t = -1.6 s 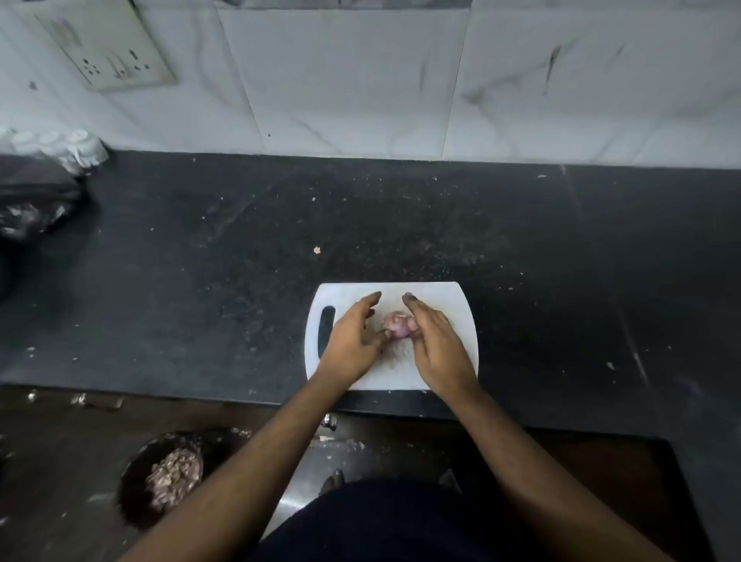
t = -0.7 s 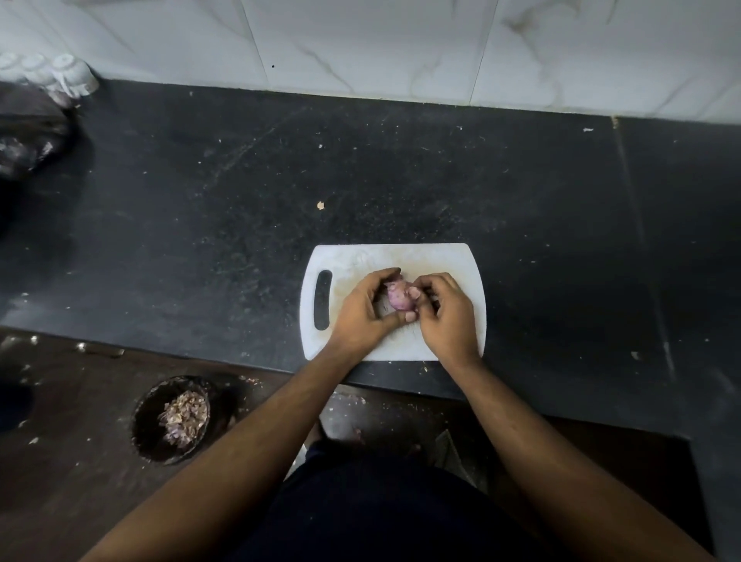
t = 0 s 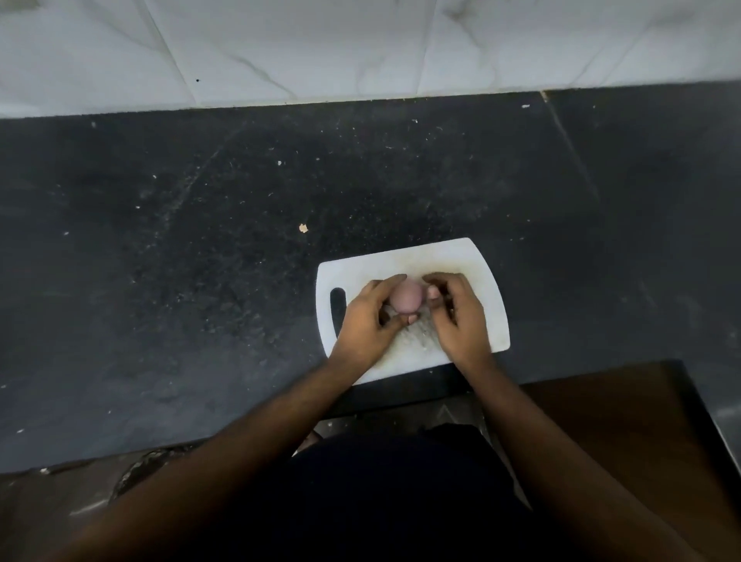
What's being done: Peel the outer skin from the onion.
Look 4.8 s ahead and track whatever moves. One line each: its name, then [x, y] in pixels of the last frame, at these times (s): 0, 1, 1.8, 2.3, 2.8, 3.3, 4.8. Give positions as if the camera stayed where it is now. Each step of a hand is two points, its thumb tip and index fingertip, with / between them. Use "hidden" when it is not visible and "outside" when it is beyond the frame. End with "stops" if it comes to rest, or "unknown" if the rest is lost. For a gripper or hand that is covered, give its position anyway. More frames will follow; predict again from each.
left hand: [413, 316]/[401, 275] [407, 298]/[401, 290] [410, 306]/[407, 290] [405, 299]/[405, 289] [404, 299]/[405, 287] [403, 301]/[399, 293] [414, 315]/[407, 290]
right hand: [431, 288]/[426, 281] [426, 300]/[425, 281] [427, 307]/[428, 298] [425, 306]/[424, 296] [427, 306]/[426, 300] [424, 305]/[428, 301] [424, 306]/[417, 294]

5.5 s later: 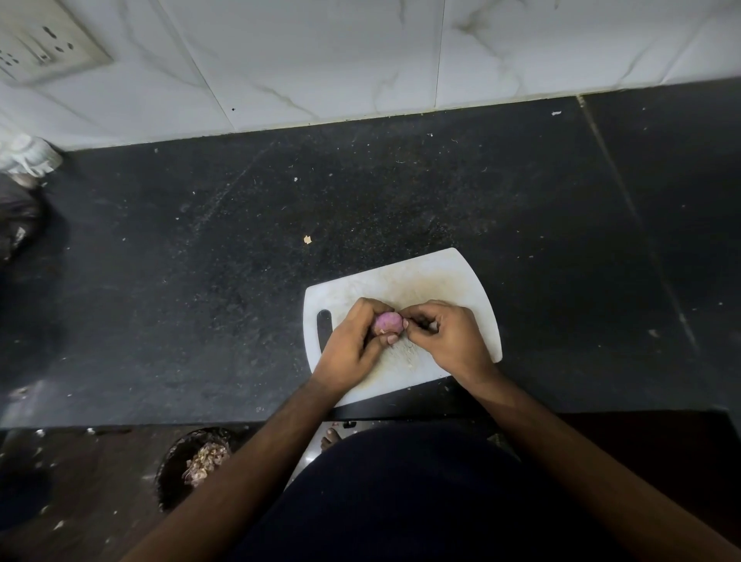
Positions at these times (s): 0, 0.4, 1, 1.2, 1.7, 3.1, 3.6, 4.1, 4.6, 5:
left hand: [393, 332]/[391, 315] [382, 326]/[380, 306] [392, 329]/[382, 315] [394, 330]/[387, 320] [397, 331]/[394, 322] [383, 320]/[386, 307] [393, 333]/[393, 319] [390, 328]/[390, 318] [388, 322]/[392, 311] [388, 323]/[394, 312]
right hand: [404, 325]/[402, 313] [416, 308]/[412, 302] [403, 320]/[396, 304] [407, 319]/[397, 304] [409, 327]/[405, 307] [403, 321]/[399, 301] [413, 322]/[401, 308] [412, 318]/[404, 303] [414, 315]/[405, 306] [409, 319]/[399, 304]

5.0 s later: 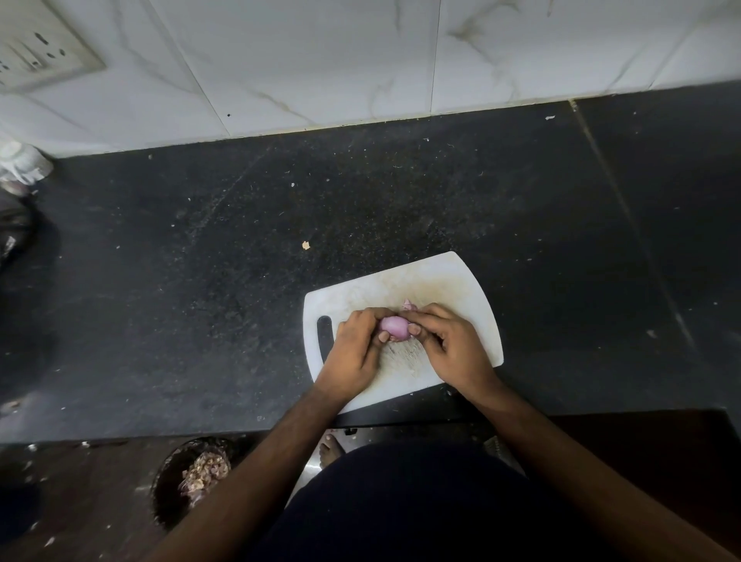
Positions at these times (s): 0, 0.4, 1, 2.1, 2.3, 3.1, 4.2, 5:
small red onion: [395, 328] [398, 331] [403, 334] [386, 337] stops
pink onion skin piece: hidden hidden [419, 317] hidden hidden hidden [411, 296] [411, 296]
left hand: [389, 328]/[395, 317] [391, 331]/[399, 318] [394, 335]/[404, 323] [393, 335]/[388, 333] [399, 340]/[380, 342] [395, 338]/[374, 341] [383, 337]/[369, 342] [382, 343]/[373, 340]
right hand: [410, 324]/[400, 309] [417, 322]/[408, 317] [429, 320]/[417, 312] [401, 334]/[392, 319] [404, 337]/[393, 320] [405, 328]/[408, 333] [399, 338]/[402, 333] [400, 340]/[406, 339]

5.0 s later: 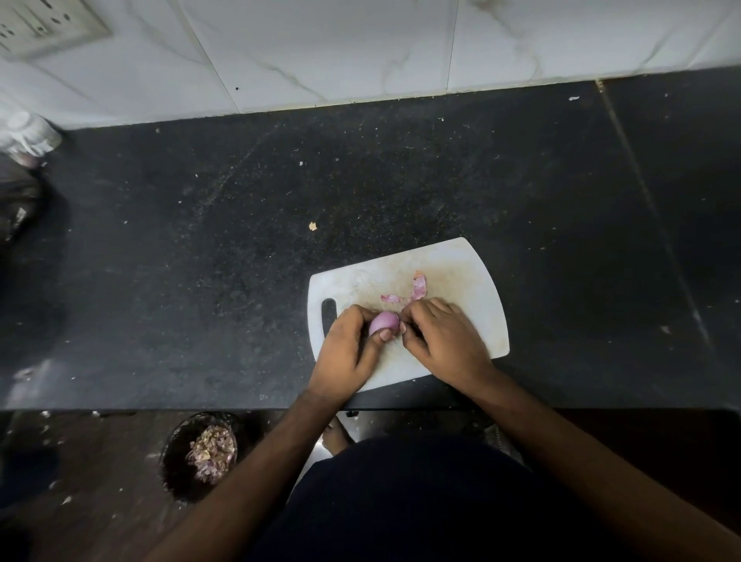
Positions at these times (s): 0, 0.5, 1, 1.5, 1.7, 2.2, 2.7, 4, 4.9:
left hand: [386, 328]/[378, 324] [371, 339]/[376, 319] [385, 333]/[381, 313] [404, 340]/[377, 335] [393, 319]/[372, 328] [374, 318]/[374, 307] [376, 321]/[381, 307] [381, 322]/[385, 314] [380, 329]/[386, 316]
right hand: [405, 326]/[411, 325] [422, 307]/[424, 305] [406, 318]/[405, 317] [419, 312]/[406, 285] [402, 326]/[394, 303] [397, 327]/[394, 304] [396, 325]/[395, 301] [395, 329]/[403, 320] [403, 323]/[404, 318]

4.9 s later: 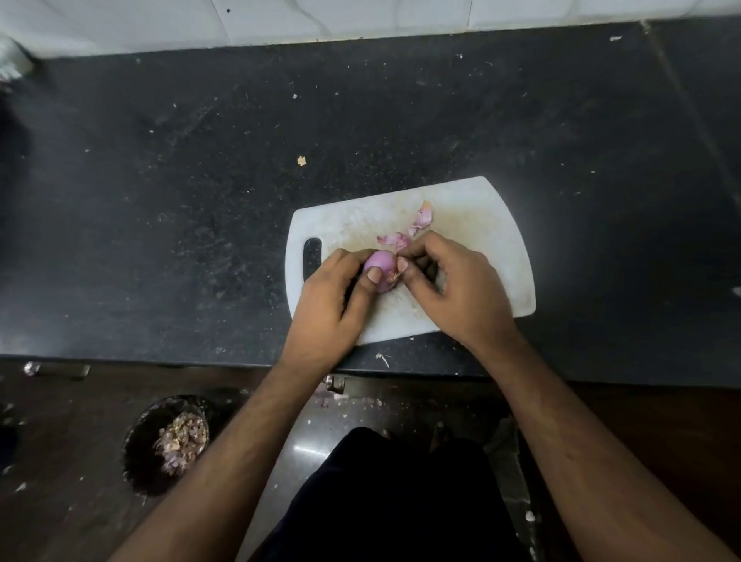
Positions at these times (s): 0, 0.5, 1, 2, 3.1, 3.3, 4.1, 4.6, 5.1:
small red onion: [382, 270] [383, 272] [382, 271] [387, 273] [403, 275] [392, 265] [386, 271] [388, 271] [392, 276]
left hand: [373, 268]/[381, 257] [373, 265]/[382, 256] [374, 266]/[380, 265] [378, 267]/[384, 264] [400, 287]/[403, 256] [384, 271]/[392, 254] [394, 279]/[396, 258] [396, 282]/[394, 255] [379, 280]/[394, 260]
right hand: [402, 263]/[404, 259] [395, 267]/[396, 263] [398, 266]/[406, 266] [401, 261]/[413, 272] [450, 228]/[453, 238] [437, 241]/[433, 211] [405, 267]/[397, 246] [407, 269]/[409, 263] [429, 252]/[432, 248]

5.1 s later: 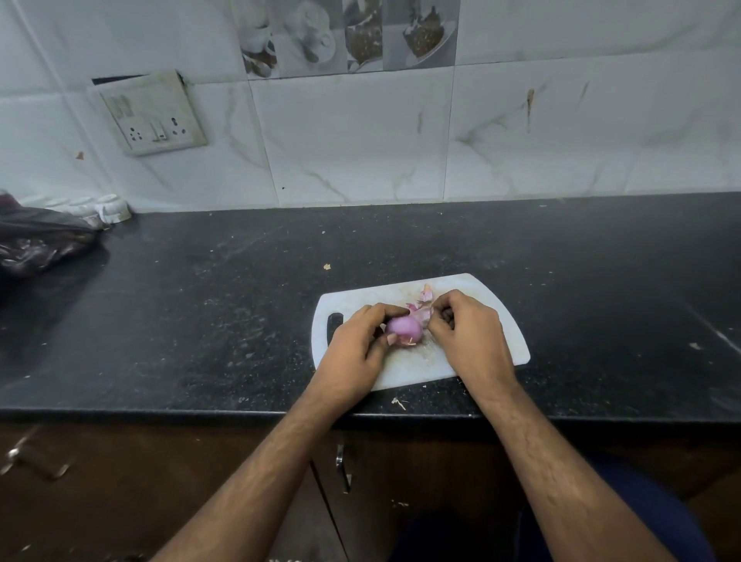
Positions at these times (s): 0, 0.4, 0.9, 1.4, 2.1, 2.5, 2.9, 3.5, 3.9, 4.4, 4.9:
left hand: [393, 334]/[405, 315] [406, 348]/[407, 327] [400, 324]/[397, 312] [400, 322]/[401, 314] [397, 322]/[397, 316] [390, 324]/[395, 314] [388, 326]/[394, 312] [390, 333]/[400, 313] [400, 333]/[404, 320] [400, 337]/[398, 314] [398, 347]/[393, 317]
right hand: [433, 314]/[434, 312] [448, 311]/[437, 295] [411, 324]/[404, 306] [412, 324]/[405, 305] [420, 308]/[414, 308] [411, 319]/[412, 317] [408, 328]/[420, 333] [441, 309]/[427, 296] [403, 318]/[403, 330] [393, 348]/[397, 310] [409, 327]/[409, 331]

